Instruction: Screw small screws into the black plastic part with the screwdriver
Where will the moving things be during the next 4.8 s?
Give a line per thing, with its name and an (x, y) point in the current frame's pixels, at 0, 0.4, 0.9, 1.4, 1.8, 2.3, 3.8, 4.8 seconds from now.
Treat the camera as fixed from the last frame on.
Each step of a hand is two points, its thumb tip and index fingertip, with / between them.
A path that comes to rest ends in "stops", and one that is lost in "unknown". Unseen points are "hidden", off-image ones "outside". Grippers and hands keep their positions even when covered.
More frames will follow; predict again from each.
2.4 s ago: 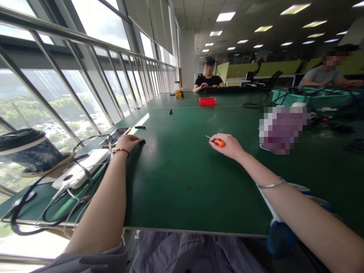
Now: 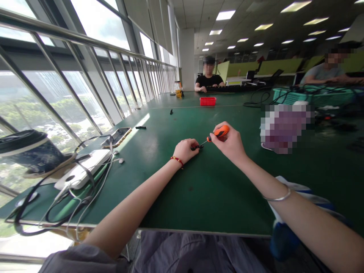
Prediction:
small black plastic part: (197, 147) (197, 147) (197, 148) (197, 148) (197, 148) (195, 143) (198, 139) (198, 139)
left hand: (197, 150)/(199, 148) (198, 150)/(199, 149) (198, 150)/(199, 149) (198, 150)/(199, 149) (197, 150)/(198, 149) (197, 144)/(198, 144) (199, 141)/(199, 141) (199, 141)/(199, 141)
right hand: (210, 135)/(216, 135) (210, 137)/(217, 128) (210, 137)/(215, 127) (209, 136)/(215, 129) (208, 139)/(213, 130) (213, 132)/(216, 129) (212, 133)/(217, 124) (213, 134)/(214, 128)

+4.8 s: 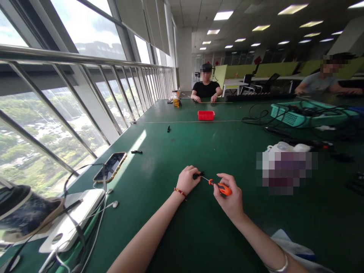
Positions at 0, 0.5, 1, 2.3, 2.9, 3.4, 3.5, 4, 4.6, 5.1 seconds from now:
right hand: (216, 186)/(217, 178) (215, 185)/(218, 176) (216, 183)/(220, 175) (213, 182)/(218, 174) (213, 184)/(215, 177) (212, 188)/(210, 187) (211, 187)/(209, 188) (217, 182)/(214, 185) (214, 181)/(217, 177) (215, 181)/(219, 173)

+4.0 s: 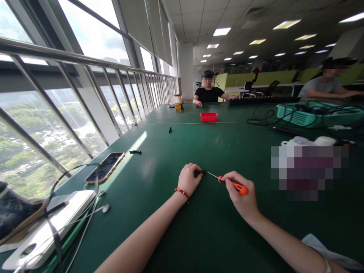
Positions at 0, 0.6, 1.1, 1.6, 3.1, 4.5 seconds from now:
orange-handled screwdriver: (227, 182) (226, 181) (225, 177) (226, 174) (227, 183) (224, 170)
small black plastic part: (200, 173) (200, 173) (200, 173) (200, 173) (201, 174) (208, 174)
left hand: (201, 174)/(201, 173) (201, 174)/(202, 174) (202, 175)/(202, 174) (202, 175)/(203, 174) (202, 174)/(204, 173) (207, 176)/(210, 175)
right hand: (226, 180)/(222, 184) (222, 179)/(225, 175) (223, 179)/(228, 170) (224, 178)/(232, 166) (222, 179)/(226, 171) (218, 181)/(217, 175)

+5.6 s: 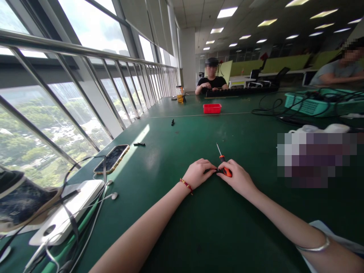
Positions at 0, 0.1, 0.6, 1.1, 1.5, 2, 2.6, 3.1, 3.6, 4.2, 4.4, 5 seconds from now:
orange-handled screwdriver: (224, 162) (224, 162) (216, 159) (215, 160) (214, 159) (215, 159) (217, 155) (225, 151) (235, 151) (229, 156) stops
small black plastic part: (217, 171) (216, 171) (210, 166) (211, 166) (210, 166) (211, 166) (211, 163) (210, 166) (207, 168) (147, 161) stops
left hand: (215, 170)/(217, 171) (215, 171)/(216, 171) (209, 166)/(210, 167) (210, 166)/(209, 167) (209, 167)/(209, 167) (210, 165)/(209, 166) (211, 166)/(210, 163) (209, 168)/(209, 167) (208, 169)/(209, 170) (148, 159)/(146, 160) (143, 156)/(142, 157) (146, 158)/(143, 159)
right hand: (219, 173)/(219, 172) (218, 173)/(219, 173) (212, 167)/(214, 167) (212, 169)/(214, 169) (212, 168)/(213, 168) (213, 168)/(214, 167) (214, 165)/(214, 165) (218, 158)/(219, 151) (231, 157)/(231, 155) (227, 162)/(226, 160) stops

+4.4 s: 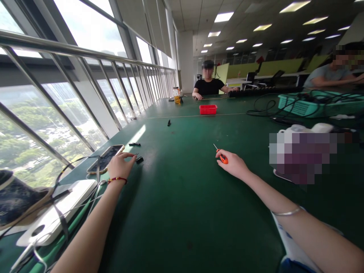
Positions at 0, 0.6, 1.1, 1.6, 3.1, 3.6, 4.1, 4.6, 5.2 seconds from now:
orange-handled screwdriver: (221, 155) (221, 156) (220, 156) (220, 156) (216, 140) (217, 140) (216, 141) stops
small black plastic part: (139, 160) (140, 160) (139, 160) (139, 160) (201, 160) stops
left hand: (137, 155)/(136, 157) (139, 158)/(137, 159) (139, 159)/(137, 160) (138, 158)/(138, 159) (204, 161)/(205, 161) stops
right hand: (219, 161)/(218, 159) (219, 162)/(217, 160) (219, 162)/(217, 160) (218, 162)/(217, 160) (214, 132)/(216, 137) (214, 133)/(217, 137) (214, 133)/(216, 138) (211, 134)/(214, 132) (209, 131)/(215, 138)

